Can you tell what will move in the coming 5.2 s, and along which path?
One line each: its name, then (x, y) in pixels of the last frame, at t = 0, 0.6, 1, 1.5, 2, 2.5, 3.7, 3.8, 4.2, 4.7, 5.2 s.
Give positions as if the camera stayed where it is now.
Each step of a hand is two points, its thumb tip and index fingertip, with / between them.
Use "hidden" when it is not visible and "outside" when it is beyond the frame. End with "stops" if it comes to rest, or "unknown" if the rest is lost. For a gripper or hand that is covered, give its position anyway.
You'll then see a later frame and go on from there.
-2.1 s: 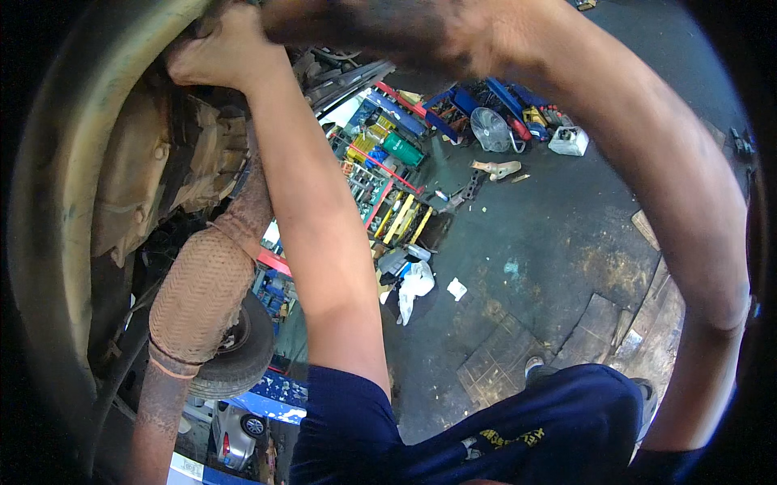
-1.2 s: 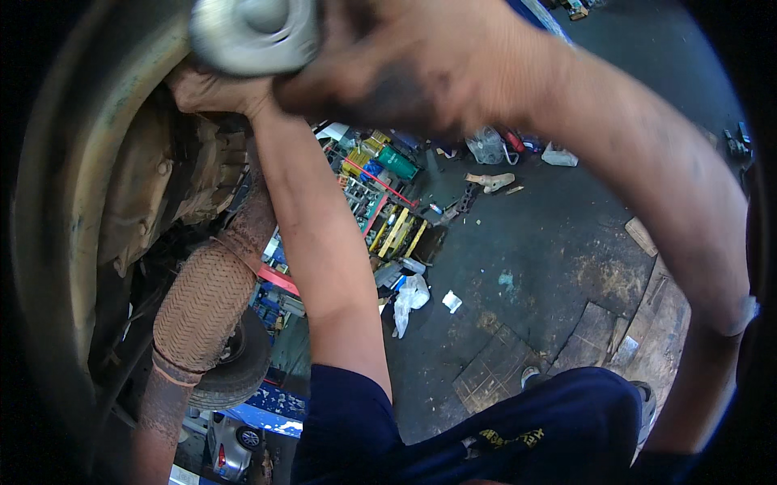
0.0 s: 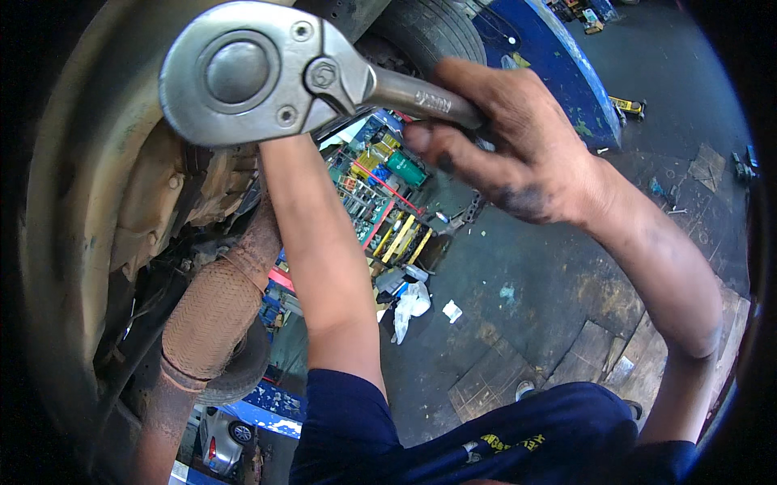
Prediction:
steel ratchet wrench: (352, 87) (337, 129) (382, 68) (342, 111) (295, 160) (418, 143) (389, 140) (376, 127) (235, 231) (181, 299) (249, 206)
long plain extension bar: hidden hidden hidden hidden hidden hidden hidden hidden (131, 156) (111, 173) (115, 176)
left hand: (272, 35)/(252, 37) (225, 44)/(227, 30) outside/(204, 20) (240, 16)/(221, 31) (268, 56)/(251, 64) (239, 42)/(231, 54) (214, 79)/(211, 91) (215, 76)/(210, 87) (184, 89)/(179, 96) (175, 93)/(167, 101) (170, 117)/(161, 125)
right hand: (408, 142)/(424, 116) (361, 218)/(375, 225) (405, 121)/(408, 121) (383, 176)/(383, 176) (343, 222)/(356, 220) (402, 193)/(395, 190) (409, 188)/(409, 189) (408, 179)/(405, 180) (365, 232)/(364, 226) (277, 333)/(276, 318) (359, 196)/(344, 189)

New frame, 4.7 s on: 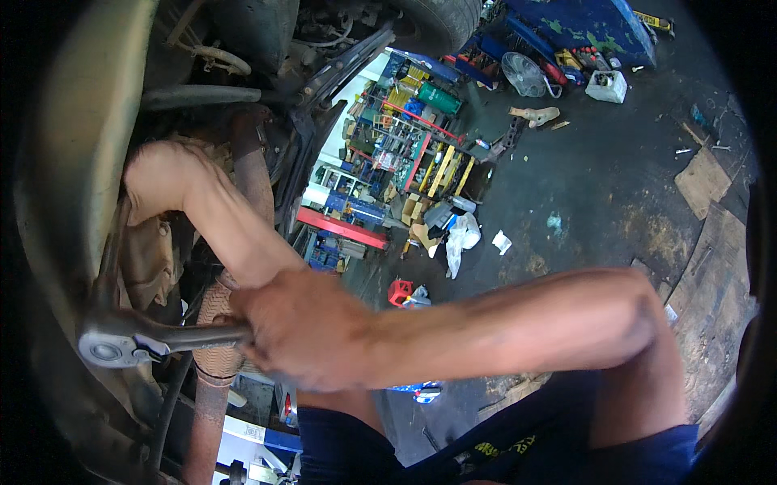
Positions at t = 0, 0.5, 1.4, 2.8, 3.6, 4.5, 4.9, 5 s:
steel ratchet wrench: (182, 337) (181, 289) (197, 350) (208, 334) (214, 335) (210, 323) (206, 288) (216, 307)
long extension bar with socket: hidden hidden hidden hidden hidden (127, 203) (125, 176) (126, 181)
long plain extension bar: (112, 255) (114, 260) (116, 264) (133, 260) (133, 253) (116, 276) (114, 239) (117, 240)
left hand: (144, 142)/(141, 151) (148, 164)/(144, 173) (139, 175)/(133, 184) (164, 176)/(157, 182) (156, 161)/(151, 166) (94, 366)/(75, 342) (76, 351)/(73, 322) (76, 351)/(83, 322)
right hand: (255, 345)/(257, 329) (265, 243)/(262, 229) (259, 368)/(289, 330) (274, 354)/(320, 301) (281, 344)/(315, 313) (286, 331)/(327, 285) (295, 289)/(339, 229) (302, 305)/(342, 259)

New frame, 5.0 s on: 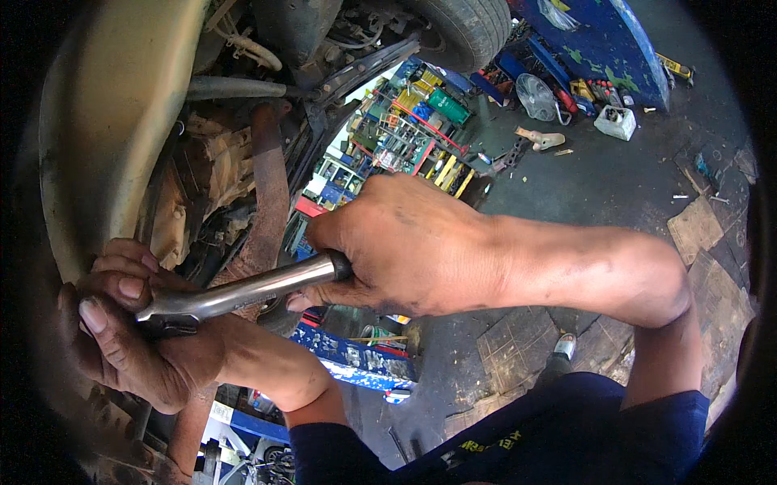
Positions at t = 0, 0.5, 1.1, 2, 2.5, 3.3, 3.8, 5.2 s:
steel ratchet wrench: (243, 291) (249, 309) (240, 326) (224, 325) (333, 287) (541, 336) (602, 413) (633, 310)
long extension bar with socket: (163, 158) (163, 161) (163, 161) (189, 196) (205, 215) (351, 201) (590, 264) (626, 278)
long plain extension bar: (146, 216) (141, 220) (140, 222) (208, 241) (241, 249) (465, 318) (574, 374) (654, 318)
left hand: (88, 325)/(99, 295) (81, 318)/(113, 311) (97, 326)/(76, 280) (120, 274)/(95, 244) (192, 302)/(209, 241) (373, 235)/(407, 224) (584, 279)/(587, 293) (608, 305)/(601, 315)
right hand: (318, 296)/(358, 258) (305, 321)/(358, 281) (282, 343)/(320, 313) (248, 343)/(277, 311) (378, 275)/(409, 235) (542, 308)/(557, 294) (582, 419)/(591, 408) (644, 292)/(638, 299)

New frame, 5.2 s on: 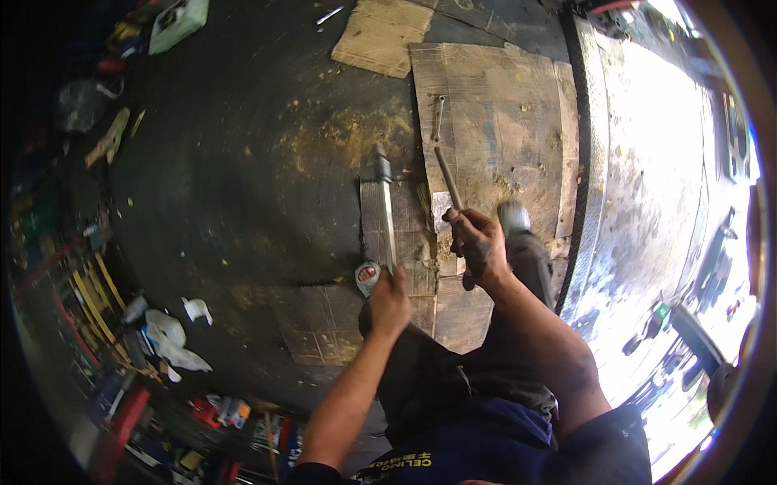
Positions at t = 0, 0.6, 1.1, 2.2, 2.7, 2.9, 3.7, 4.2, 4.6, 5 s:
steel ratchet wrench: (464, 252) (454, 65) (453, 22) (428, 72) (416, 90) (415, 66) (440, 32) (422, 26) (385, 56) (415, 241)
long extension bar with socket: (387, 212) (341, 66) (358, 48) stops
long plain extension bar: (450, 184) (439, 61) (445, 24) (376, 99) (365, 106) (392, 87) (384, 23) stops
short extension bar: (329, 16) (329, 16) (329, 16) (329, 16) (329, 16) (329, 16) (326, 18) (342, 28) (350, 50) (319, 248)
small chrome socket: hidden outside outside (335, 25) hidden hidden hidden hidden hidden (271, 300)
left hand: (400, 267)/(399, 278) (357, 88)/(356, 101) outside (326, 70)/(332, 70) (312, 106)/(320, 107) (356, 61)/(366, 75) (332, 23)/(322, 25) (328, 34)/(333, 39) (342, 90)/(349, 97) (307, 245)/(325, 258)
right hand: (451, 210)/(444, 222) (443, 57)/(442, 68) (443, 16)/(439, 22) (413, 82)/(409, 81) (402, 99)/(398, 93) (404, 72)/(397, 57) (438, 32)/(437, 32) (421, 16)/(413, 30) (386, 33)/(363, 68) (408, 275)/(370, 232)

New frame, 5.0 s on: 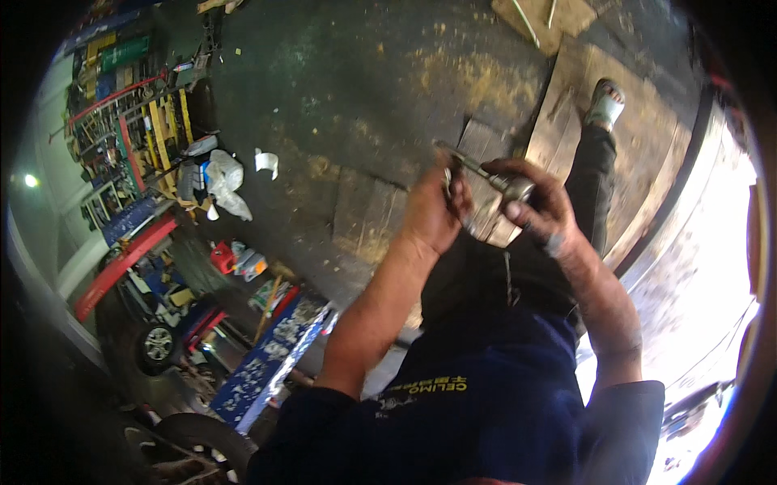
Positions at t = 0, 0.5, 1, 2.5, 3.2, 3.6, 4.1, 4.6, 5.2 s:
steel ratchet wrench: (520, 194) (575, 334) (513, 404) hidden hidden hidden hidden hidden hidden
short extension bar: (474, 166) (490, 350) (463, 445) hidden hidden hidden hidden hidden hidden
small chrome socket: (449, 182) (439, 293) (420, 406) hidden hidden hidden hidden hidden hidden
left hand: (436, 155)/(445, 171) (448, 274)/(462, 287) (402, 387)/(412, 394) (255, 463)/(249, 444) (259, 430)/(258, 411) (257, 442)/(252, 424) (260, 441)/(256, 423) (263, 436)/(258, 417) (276, 418)/(272, 402)
right hand: (507, 211)/(492, 171) (507, 389)/(503, 360) (510, 410)/(507, 401) unknown

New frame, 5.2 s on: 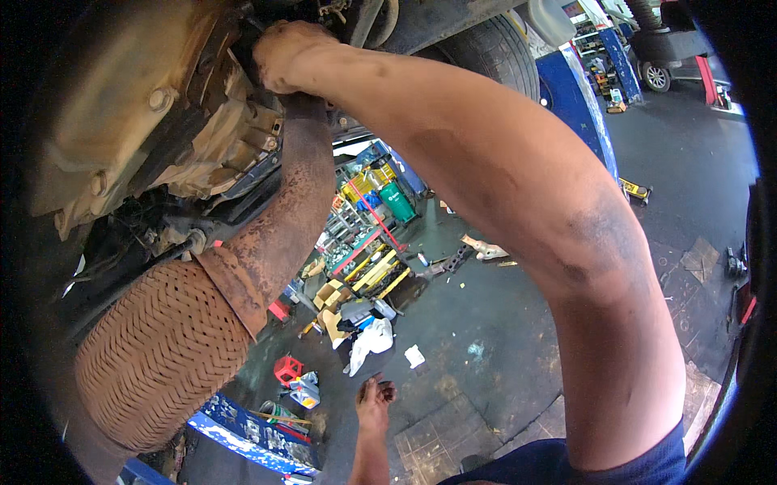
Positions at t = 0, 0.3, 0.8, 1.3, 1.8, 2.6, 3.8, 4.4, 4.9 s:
steel ratchet wrench: (253, 27) (249, 31) (244, 38) (250, 19) (277, 22) (266, 29) (262, 28) (256, 26) hidden
left hand: (370, 380)/(380, 376) (362, 373)/(372, 368) (389, 340)/(401, 331) (401, 323)/(410, 309) (415, 328)/(422, 315) (414, 336)/(419, 323) (427, 318)/(429, 300) (412, 186)/(393, 165) (340, 171)/(324, 161)
right hand: (273, 75)/(277, 70) (263, 71)/(268, 64) (256, 76)/(261, 73) (272, 69)/(273, 57) (289, 88)/(307, 58) (288, 72)/(301, 58) (289, 91)/(286, 82) (272, 64)/(275, 50) (284, 54)/(284, 49)

